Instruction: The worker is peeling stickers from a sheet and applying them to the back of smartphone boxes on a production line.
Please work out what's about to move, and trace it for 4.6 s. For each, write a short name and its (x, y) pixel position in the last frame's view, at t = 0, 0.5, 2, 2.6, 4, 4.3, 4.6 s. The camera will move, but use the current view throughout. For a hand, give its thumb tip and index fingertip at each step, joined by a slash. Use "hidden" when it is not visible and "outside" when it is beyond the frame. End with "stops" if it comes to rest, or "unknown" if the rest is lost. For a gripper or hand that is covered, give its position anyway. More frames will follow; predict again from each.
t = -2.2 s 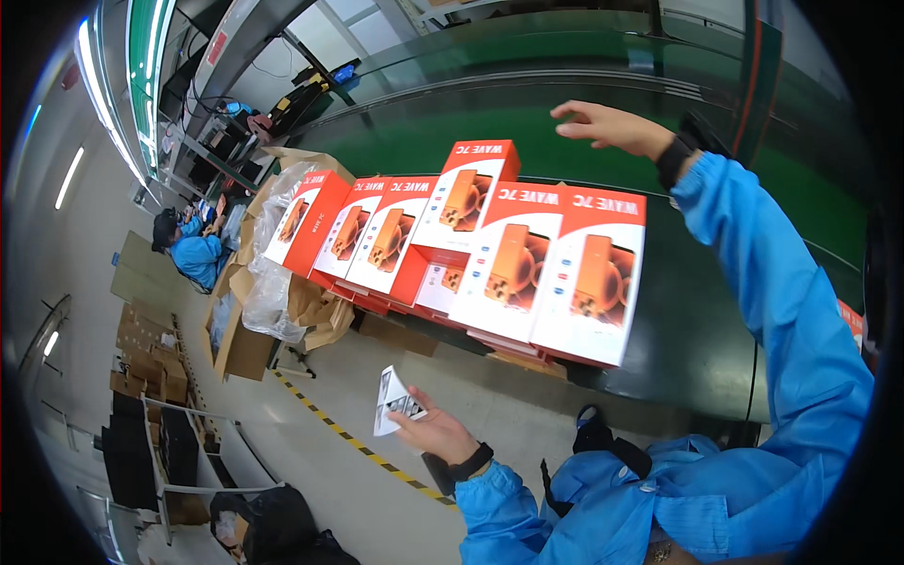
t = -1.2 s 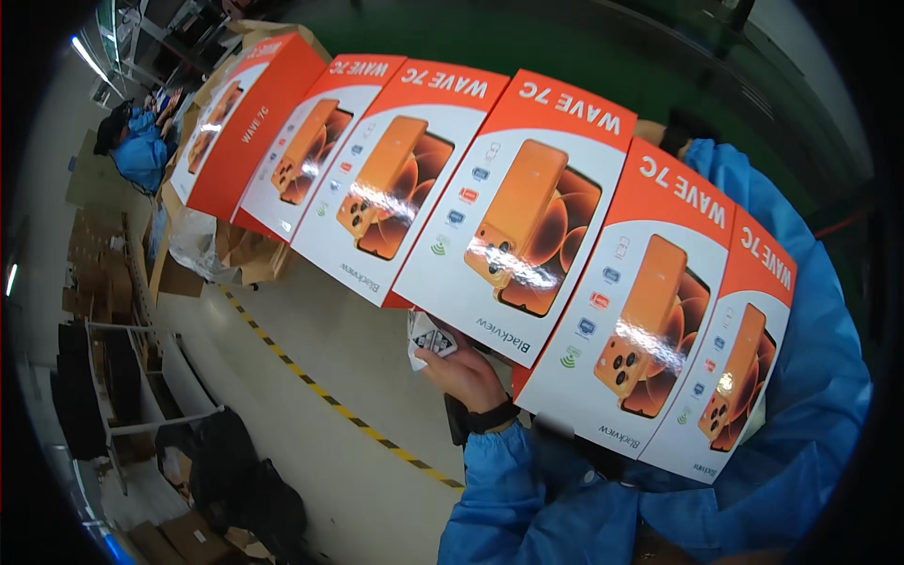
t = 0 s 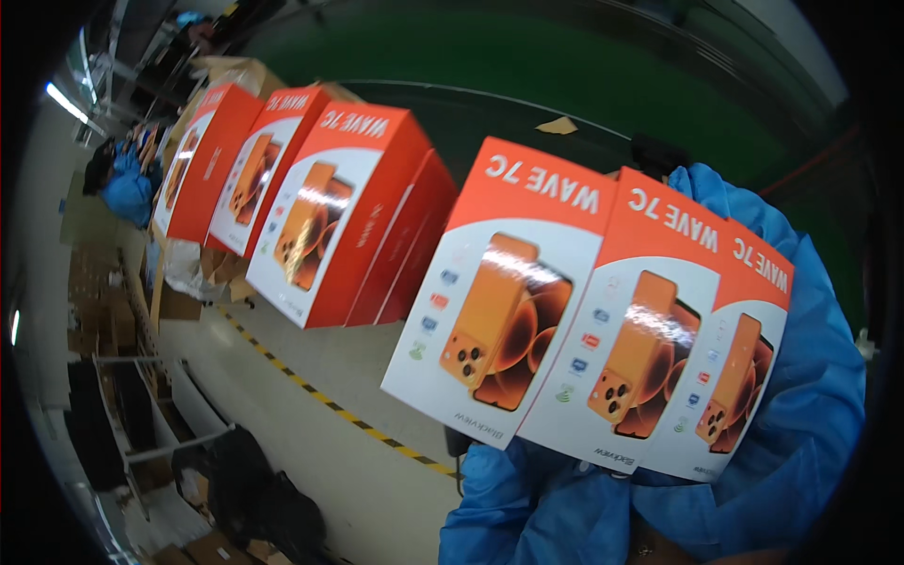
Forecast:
white sheet of triangular stickers: hidden hidden (545, 547) (465, 499) (390, 343) (458, 333) (489, 396)
orange and white phone box: (501, 294) (453, 283) (628, 276) stops
row of three orange phone boxes: (633, 325) (551, 314) (737, 334) stops
black triangular 128 sticker: hidden hidden hidden hidden (517, 448) (524, 377) (518, 382)
right hand: (593, 180)/(591, 212) (732, 308)/(710, 281) outside/(656, 546) (516, 537)/(534, 535) (525, 466)/(539, 447) (525, 374)/(536, 368) (520, 377)/(532, 371)

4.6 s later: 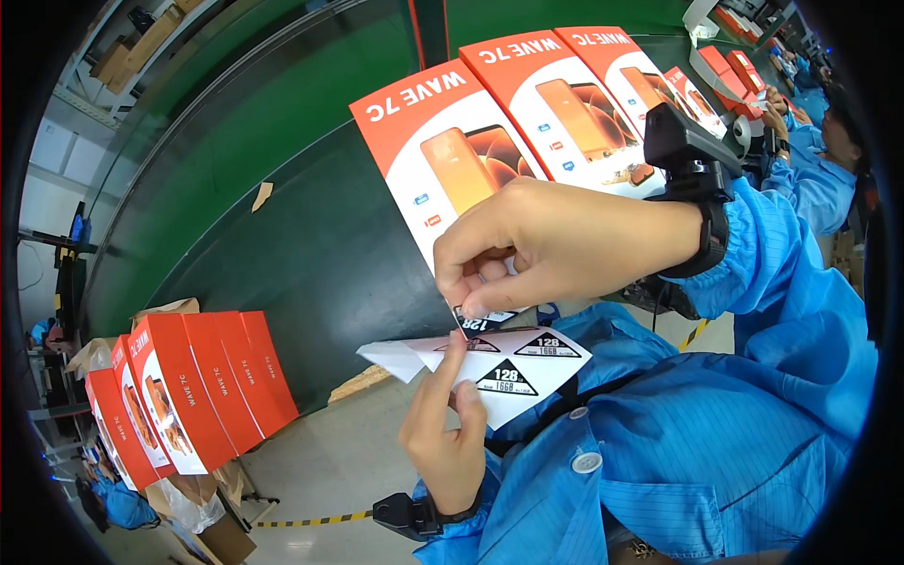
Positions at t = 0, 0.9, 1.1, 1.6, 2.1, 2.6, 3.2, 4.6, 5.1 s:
white sheet of triangular stickers: (487, 364) (486, 364) (486, 361) (368, 420) (560, 398) (571, 344) (602, 346) (588, 287) (594, 279)
black triangular 128 sticker: (477, 319) (470, 322) (483, 317) (484, 300) stops
left hand: (456, 389)/(443, 343) (455, 383)/(442, 339) (456, 385)/(452, 341) (446, 435)/(402, 414) (530, 438)/(445, 392) (550, 367)/(467, 321) (597, 360)/(549, 358) (645, 280)/(648, 273) (646, 273)/(646, 264)
right hand: (473, 313)/(476, 302) (487, 327)/(481, 290) (468, 286)/(479, 228) (491, 389)/(454, 367) (604, 387)/(581, 352) (631, 345)/(610, 322) (651, 333)/(628, 315) (587, 212)/(594, 210) (594, 210)/(591, 205)

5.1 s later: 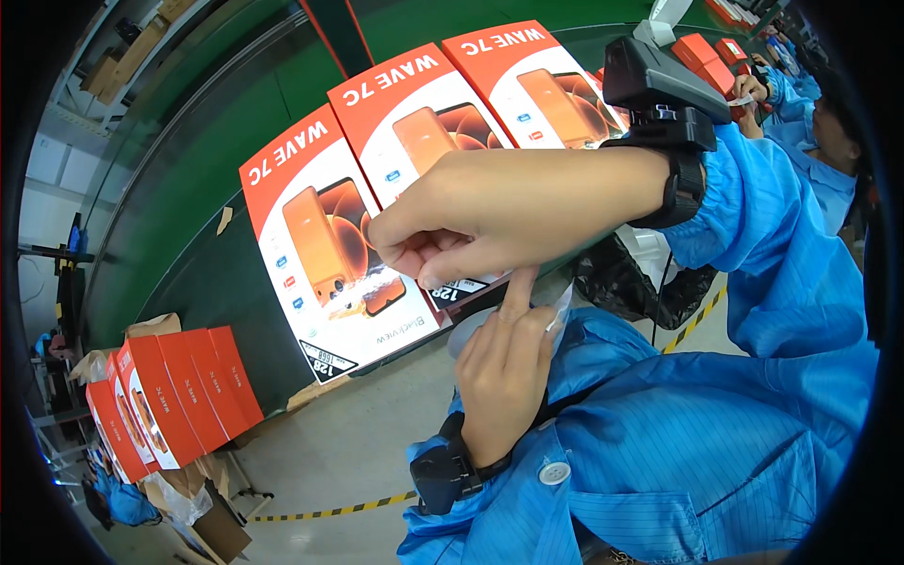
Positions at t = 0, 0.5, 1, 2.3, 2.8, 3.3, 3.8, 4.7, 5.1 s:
white sheet of triangular stickers: (477, 331) (550, 312) (551, 307) (523, 348) (634, 323) (631, 315) (629, 319) (699, 284) (653, 238)
orange and white phone box: (332, 243) (332, 243) (332, 243) (332, 243) (332, 243) (332, 243) (332, 243) (651, 105) (628, 137)
row of three orange phone boxes: (421, 130) (421, 130) (421, 130) (421, 130) (421, 130) (421, 130) (421, 130) (712, 82) (663, 101)
black triangular 128 sticker: (452, 292) (447, 298) (446, 298) (429, 292) (429, 292) (429, 292) (429, 292) (724, 160) (678, 151)
black triangular 128 sticker: hidden hidden hidden hidden (562, 229) (560, 229) (556, 236) (750, 141) (696, 127)
left hand: (550, 321)/(539, 317) (544, 321)/(535, 317) (542, 327)/(536, 317) (405, 334)/(432, 349) (630, 283)/(600, 298) (629, 278)/(595, 294) (629, 280)/(599, 298) (656, 157)/(646, 168) (635, 161)/(628, 168)
right hand: (438, 276)/(438, 269) (426, 282)/(434, 271) (427, 278)/(424, 279) (689, 304)/(675, 278) (575, 211)/(573, 203) (562, 212)/(561, 206) (539, 204)/(517, 147) (734, 90)/(716, 66) (685, 84)/(669, 68)

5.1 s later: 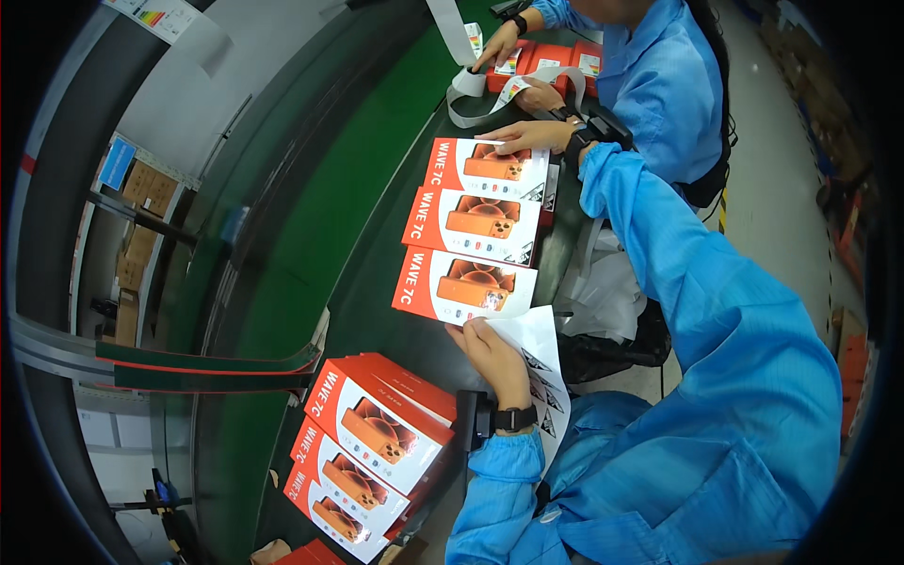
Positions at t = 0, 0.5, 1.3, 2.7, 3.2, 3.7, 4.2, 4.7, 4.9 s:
white sheet of triangular stickers: (537, 367) (527, 380) (418, 556) outside (430, 537) (426, 530) (429, 540) outside (420, 563)
orange and white phone box: (466, 290) (442, 292) (442, 292) (442, 292) (442, 292) hidden hidden hidden hidden
black triangular 128 sticker: (523, 254) (515, 272) hidden hidden hidden hidden hidden hidden hidden
black triangular 128 sticker: (535, 192) (550, 210) hidden hidden hidden hidden hidden hidden hidden
left hand: (476, 321)/(484, 317) (445, 356)/(466, 347) (415, 560)/(370, 552) outside (438, 543)/(426, 544) (430, 538)/(424, 538) (429, 541)/(424, 540) outside/(427, 563) outside/(427, 561)
right hand: (496, 153)/(479, 142) (542, 171)/(542, 146) (437, 564)/(402, 544) outside (359, 556)/(355, 551) (359, 552)/(357, 548) (369, 555)/(353, 551) (417, 564)/(403, 559) (415, 563)/(404, 564)

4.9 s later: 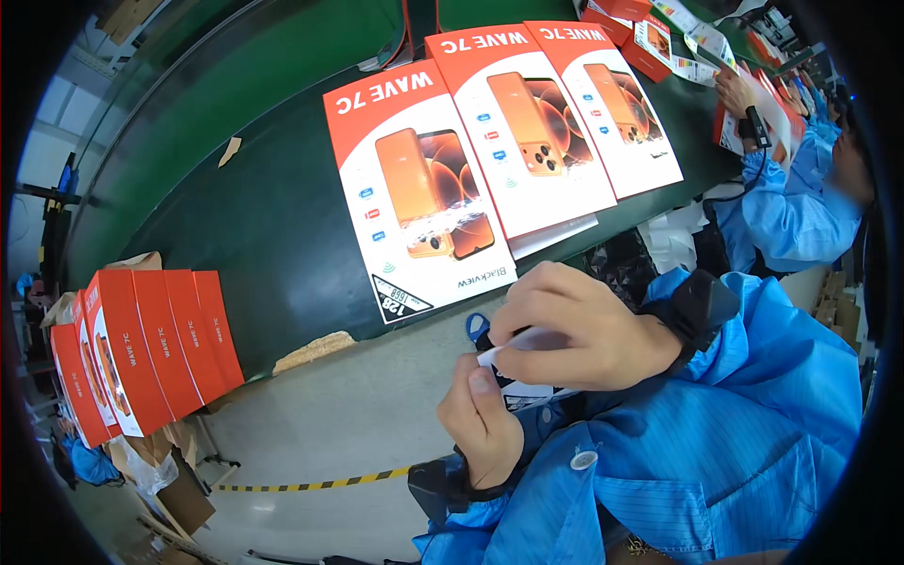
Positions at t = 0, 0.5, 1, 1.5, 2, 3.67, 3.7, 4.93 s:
white sheet of triangular stickers: (525, 370) (617, 314) (604, 305) (604, 319) (615, 319) (614, 314) (614, 313) (654, 256)
black triangular 128 sticker: hidden (523, 220) (516, 232) (514, 248) (512, 228) stops
left hand: (474, 366)/(491, 377) (612, 301)/(587, 300) (589, 288)/(573, 298) (588, 299)/(570, 305) (598, 299)/(577, 309) (594, 313)/(572, 307) (597, 310)/(574, 305) (645, 269)/(648, 247)
right hand: (525, 366)/(517, 360) (520, 200)/(528, 194) (522, 217)/(523, 213) (518, 238)/(518, 226) (500, 195)/(503, 157) (643, 316)/(632, 294) (642, 314)/(631, 292) (612, 191)/(607, 184)

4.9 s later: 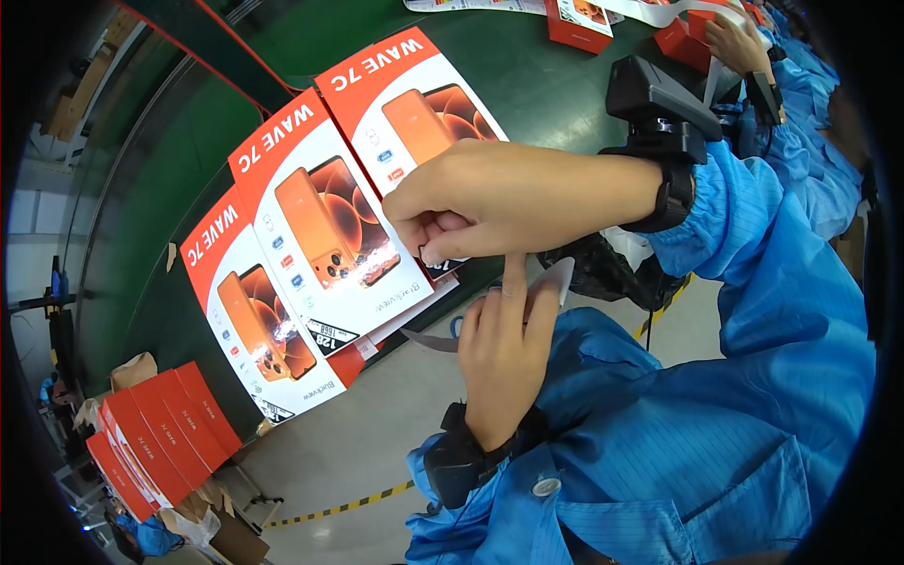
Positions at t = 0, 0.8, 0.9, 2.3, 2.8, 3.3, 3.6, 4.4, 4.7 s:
white sheet of triangular stickers: (551, 287) (554, 282) (553, 282) (314, 387) (421, 436) (567, 392) (547, 323) (595, 274) (572, 287)
row of three orange phone boxes: (328, 219) (328, 219) (328, 219) (326, 227) (489, 188) (611, 178) (548, 125) (609, 130) (589, 139)
black triangular 128 sticker: (329, 336) (329, 336) (329, 336) (337, 338) (491, 356) (626, 296) (569, 216) hidden hidden
black triangular 128 sticker: (438, 264) (442, 268) (442, 268) (447, 260) (609, 253) (704, 242) (635, 178) (666, 179) (651, 185)
left hand: (542, 305)/(540, 280) (533, 305)/(533, 288) (534, 305)/(532, 288) (247, 363)/(254, 348) (329, 420)/(320, 384) (513, 352)/(499, 313) (494, 248)/(480, 219) (561, 214)/(551, 203) (533, 235)/(522, 229)
right hand: (432, 259)/(427, 249) (438, 260)/(432, 248) (439, 262)/(430, 249) (467, 162)/(454, 93) (639, 140)/(595, 82) (714, 157)/(676, 116) (627, 106)/(594, 106) (671, 123)/(644, 101) (664, 103)/(625, 106)

